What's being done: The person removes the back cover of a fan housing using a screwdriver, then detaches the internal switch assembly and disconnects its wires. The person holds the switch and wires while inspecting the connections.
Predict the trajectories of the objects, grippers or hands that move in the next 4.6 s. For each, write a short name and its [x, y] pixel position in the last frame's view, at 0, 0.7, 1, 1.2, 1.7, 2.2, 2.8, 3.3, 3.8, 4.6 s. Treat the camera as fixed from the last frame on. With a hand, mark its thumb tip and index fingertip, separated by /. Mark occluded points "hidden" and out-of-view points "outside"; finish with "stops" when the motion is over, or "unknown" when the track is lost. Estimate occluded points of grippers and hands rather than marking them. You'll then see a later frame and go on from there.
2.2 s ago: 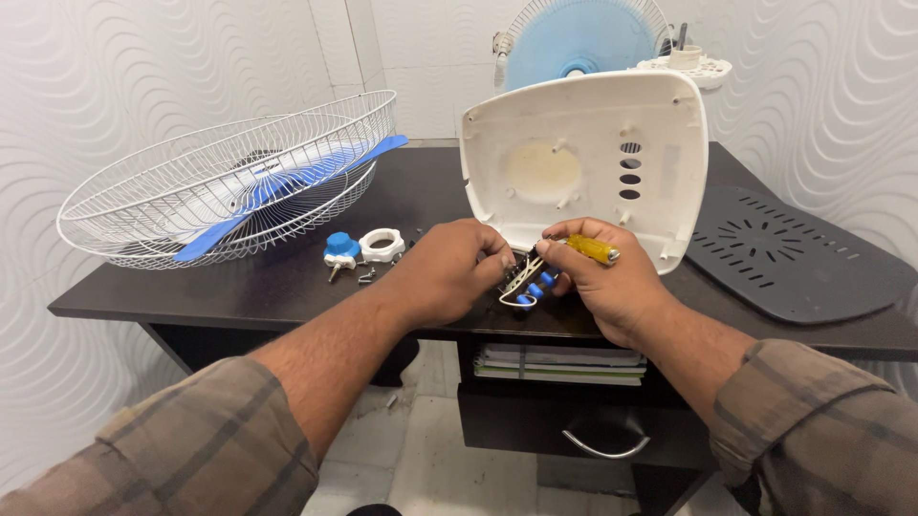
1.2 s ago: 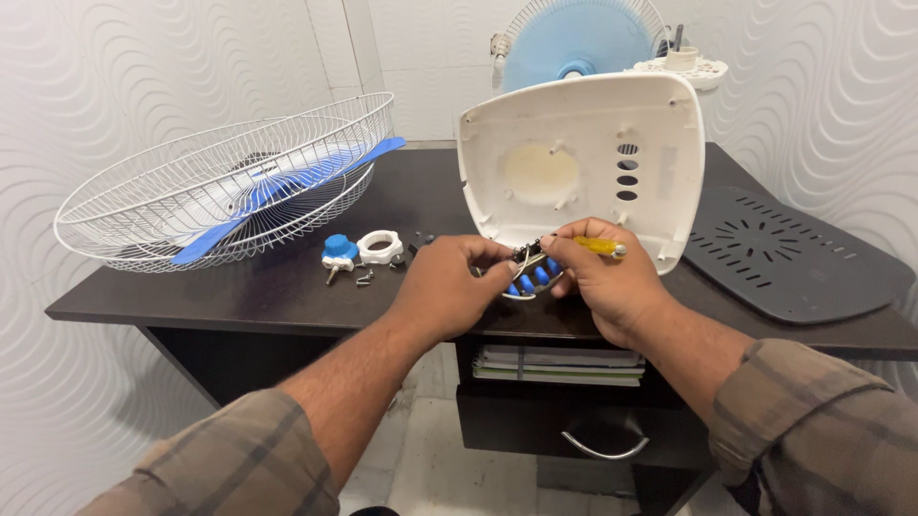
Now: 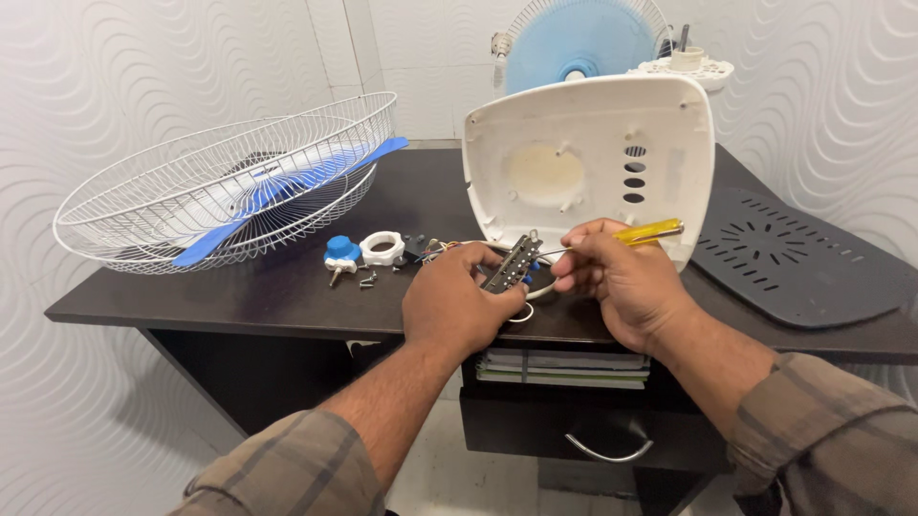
yellow-handled screwdriver: [628, 236] [608, 244] [605, 246] [603, 246] [609, 244] [607, 244] [608, 244] [627, 239] [598, 246] [598, 245]
right hand: [577, 237]/[569, 241] [557, 256]/[542, 264] [551, 261]/[541, 266] [549, 264]/[544, 273] [555, 257]/[546, 270] [553, 259]/[546, 271] [553, 258]/[547, 268] [563, 242]/[564, 242] [527, 272]/[549, 261] [529, 273]/[550, 261]

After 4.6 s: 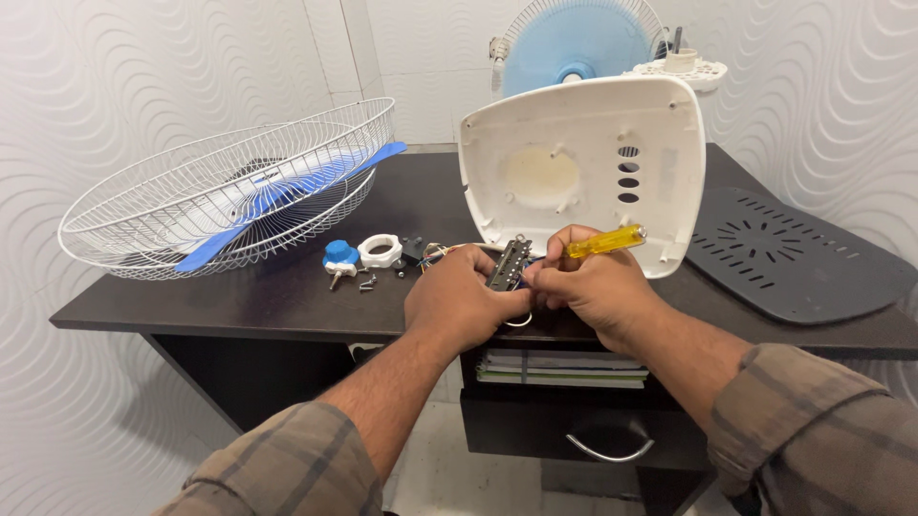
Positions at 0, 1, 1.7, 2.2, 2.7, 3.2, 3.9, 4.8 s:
wire bundle with black capacitor: [423, 252] [423, 252] [423, 252] [423, 252] [423, 252] [440, 262] [457, 230] [435, 230]
left hand: [534, 301]/[488, 283] [541, 295]/[499, 289] [537, 289]/[522, 272] [529, 288]/[506, 267] [393, 240]/[393, 235] [431, 261]/[423, 257] [447, 247]/[450, 229] [425, 216]/[430, 212]
right hand: [529, 273]/[550, 261] [554, 253]/[562, 254] [540, 251]/[556, 243] [535, 264]/[556, 250] stops

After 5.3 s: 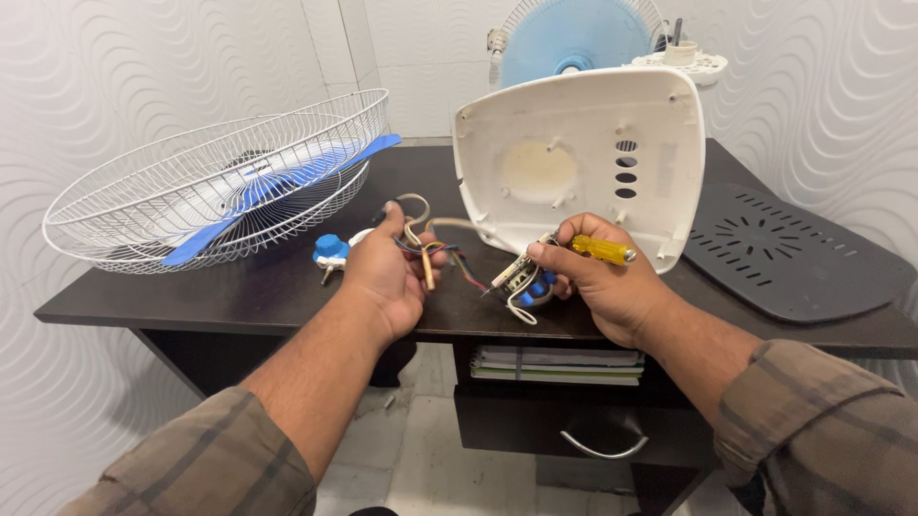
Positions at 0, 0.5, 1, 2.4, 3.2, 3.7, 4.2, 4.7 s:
yellow-handled screwdriver: [600, 249] [600, 248] [607, 245] [608, 240] [594, 247] [608, 234] [621, 226] [628, 226]
switch assembly with blue buttons: [522, 272] [524, 274] [534, 272] [559, 274] [547, 275] [549, 268] [561, 261] [564, 260]
wire bundle with black capacitor: [413, 236] [415, 234] [455, 228] [443, 225] [453, 227] [467, 247] [473, 252] [496, 259]
left hand: [394, 202]/[422, 227] [382, 192]/[426, 222] [428, 189]/[462, 207] [428, 216]/[473, 216] [480, 240]/[412, 208] [486, 261]/[411, 194] [499, 274]/[420, 194] [497, 270]/[479, 261]
right hand: [535, 250]/[560, 244] [537, 247]/[563, 242] [551, 251]/[564, 241] [554, 243]/[567, 238] [537, 246]/[558, 237] [557, 235]/[561, 235] [577, 227]/[571, 232] [581, 226]/[574, 231]

